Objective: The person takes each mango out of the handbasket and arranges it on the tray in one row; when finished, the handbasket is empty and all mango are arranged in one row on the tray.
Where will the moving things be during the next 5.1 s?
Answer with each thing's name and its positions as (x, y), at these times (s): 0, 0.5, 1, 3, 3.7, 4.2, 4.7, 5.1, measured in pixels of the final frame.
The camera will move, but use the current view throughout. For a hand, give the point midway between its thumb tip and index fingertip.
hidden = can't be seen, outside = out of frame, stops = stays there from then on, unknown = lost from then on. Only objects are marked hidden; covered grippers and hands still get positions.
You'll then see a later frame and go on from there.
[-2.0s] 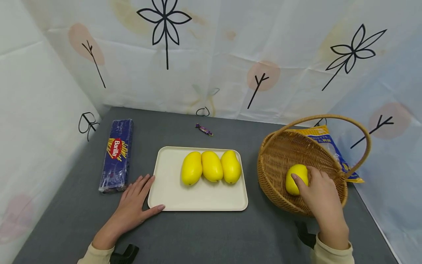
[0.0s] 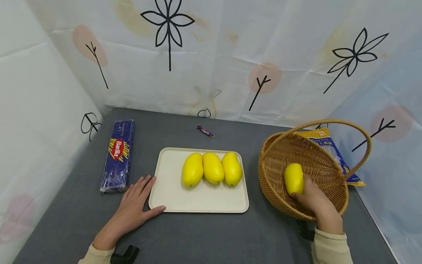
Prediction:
yellow mango: (294, 179) (294, 179) (291, 179) (293, 177) (293, 174) (280, 172) (271, 170) (253, 164)
right hand: (300, 184) (299, 184) (295, 184) (296, 181) (297, 181) (283, 179) (273, 177) (255, 171)

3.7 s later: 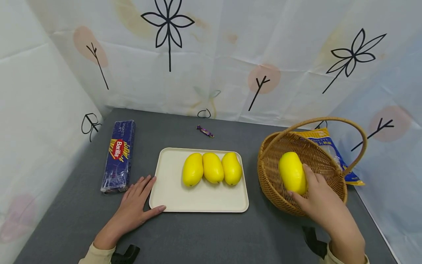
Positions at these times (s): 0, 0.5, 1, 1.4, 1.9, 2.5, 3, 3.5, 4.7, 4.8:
yellow mango: (293, 173) (279, 171) (270, 169) (252, 163) (219, 160) (186, 163) (174, 168) (172, 173) stops
right hand: (296, 181) (282, 178) (273, 176) (255, 170) (221, 166) (185, 168) (172, 173) (167, 178) stops

